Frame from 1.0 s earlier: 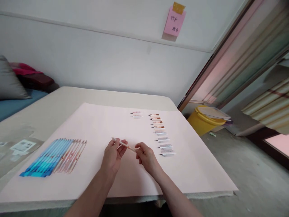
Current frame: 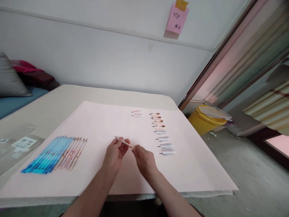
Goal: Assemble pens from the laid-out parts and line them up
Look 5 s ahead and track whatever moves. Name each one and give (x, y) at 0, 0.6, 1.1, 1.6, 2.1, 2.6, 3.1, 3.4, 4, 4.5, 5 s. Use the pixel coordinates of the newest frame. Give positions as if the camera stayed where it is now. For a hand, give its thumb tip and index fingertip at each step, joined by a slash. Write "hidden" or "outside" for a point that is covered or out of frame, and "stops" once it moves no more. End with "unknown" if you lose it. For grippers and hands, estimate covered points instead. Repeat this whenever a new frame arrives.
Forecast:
cream patterned pen: (128, 145) (128, 144) (127, 145) (127, 146) (128, 144) (128, 145) (124, 148) (121, 159) (91, 154) (80, 156) (81, 153)
left hand: (122, 139)/(123, 139) (123, 137)/(122, 136) (120, 135)/(119, 135) (120, 136)/(116, 132) (121, 136)/(117, 131) (122, 135)/(117, 129) (120, 137)/(115, 133) (115, 135)/(108, 128) (135, 153)/(142, 148) stops
right hand: (134, 151)/(135, 152) (134, 149)/(137, 156) (133, 150)/(136, 158) (132, 150)/(133, 157) (133, 150)/(134, 156) (135, 149)/(133, 156) (128, 156)/(126, 157) (120, 160)/(121, 162) (86, 163)/(88, 161) (82, 170)/(79, 159) (76, 175)/(74, 161)

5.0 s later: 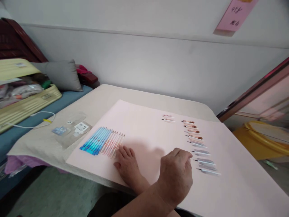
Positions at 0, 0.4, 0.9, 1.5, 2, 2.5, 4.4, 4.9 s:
left hand: (187, 160)/(195, 158) (185, 159)/(194, 158) (185, 160)/(194, 159) (182, 156)/(189, 157) (169, 145)/(167, 148) (152, 150)/(152, 139) (167, 163)/(167, 155) (167, 161)/(167, 150)
right hand: (116, 163)/(116, 150) (117, 164)/(115, 152) (117, 164)/(115, 155) (122, 164)/(121, 151) (173, 138)/(170, 138) (193, 143)/(189, 143) unknown

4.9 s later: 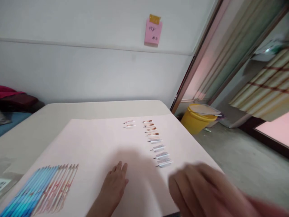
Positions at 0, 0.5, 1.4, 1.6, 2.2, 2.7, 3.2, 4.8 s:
cream patterned pen barrel: (130, 125) (130, 125) (130, 125) (130, 125) (130, 125) (130, 125) (130, 126) (128, 160)
white pen refill: (130, 127) (130, 127) (130, 127) (130, 127) (130, 127) (129, 127) (128, 127) (125, 163)
left hand: (124, 177)/(126, 163) (114, 166)/(109, 150) (121, 170)/(123, 155) (122, 171)/(124, 156) (120, 171)/(124, 158) (122, 170)/(126, 157) (121, 170)/(125, 156) (120, 177)/(122, 172)

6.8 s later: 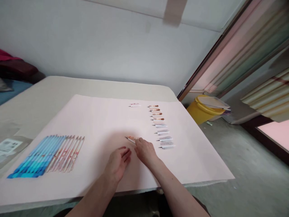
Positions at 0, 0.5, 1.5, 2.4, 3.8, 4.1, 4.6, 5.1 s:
cream patterned pen barrel: (133, 138) (133, 138) (133, 138) (133, 138) (132, 137) (131, 139) (127, 141) (127, 141)
white pen refill: (132, 141) (132, 140) (132, 143) (125, 142) (114, 136) (115, 136) (119, 138) hidden
clear pen tip section: hidden hidden (114, 139) (111, 135) (104, 135) (103, 134) (111, 135) (112, 134)
left hand: (128, 150)/(126, 146) (128, 149)/(126, 147) (112, 137)/(112, 136) (114, 135)/(114, 134) (109, 135)/(107, 135) (109, 134)/(107, 134) (117, 135)/(116, 135) (118, 135)/(117, 135)
right hand: (138, 147)/(135, 142) (137, 147)/(135, 144) (139, 146)/(138, 146) (136, 147)/(134, 150) (136, 141)/(136, 140) (135, 143)/(133, 143) (135, 145)/(132, 146) (135, 145)/(131, 147)

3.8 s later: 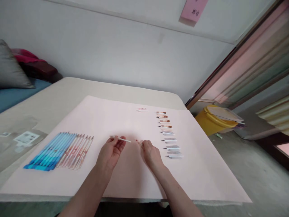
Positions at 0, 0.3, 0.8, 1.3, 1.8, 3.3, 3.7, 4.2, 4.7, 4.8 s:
cream patterned pen barrel: (139, 142) (138, 144) (135, 145) (136, 146) (137, 146) (132, 150) (135, 150) stops
white pen refill: (122, 139) (124, 139) (128, 141) hidden hidden hidden hidden hidden hidden hidden
clear pen tip section: (114, 137) (113, 135) (121, 138) (121, 137) (121, 136) (121, 138) (126, 139) stops
left hand: (118, 137)/(117, 137) (118, 136)/(117, 136) (126, 138)/(125, 138) (128, 139)/(127, 139) (129, 138)/(127, 138) (124, 136)/(124, 135) (128, 138)/(129, 137) (130, 138)/(130, 137) (132, 140)/(128, 137) (132, 141)/(128, 137)
right hand: (143, 146)/(143, 146) (143, 149)/(140, 148) (143, 151)/(140, 151) (143, 150)/(139, 152) (142, 150)/(140, 150) (134, 154)/(134, 153) (135, 152)/(136, 150) (137, 149)/(134, 156) stops

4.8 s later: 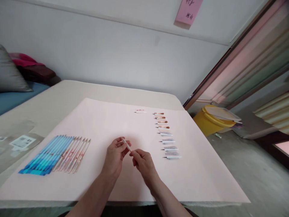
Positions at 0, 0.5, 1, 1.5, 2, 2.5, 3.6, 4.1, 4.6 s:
cream patterned pen barrel: (131, 150) (131, 151) (130, 151) (130, 150) (133, 150) (138, 155) (129, 151) (128, 157) (108, 160)
clear pen tip section: (124, 141) (123, 142) (123, 141) (123, 141) (125, 139) (125, 140) (118, 134) (122, 136) (107, 140)
left hand: (128, 143)/(125, 139) (126, 140)/(125, 139) (127, 141)/(123, 137) (127, 141)/(123, 136) (130, 142)/(130, 145) (130, 141)/(130, 143) (121, 136)/(123, 139) (124, 139)/(126, 137) (140, 154)/(145, 149)
right hand: (133, 151)/(132, 158) (132, 153)/(131, 157) (132, 152)/(131, 154) (133, 152)/(133, 157) (134, 149)/(134, 154) (149, 143)/(141, 148) (133, 163)/(130, 159) (131, 160)/(130, 156) unknown

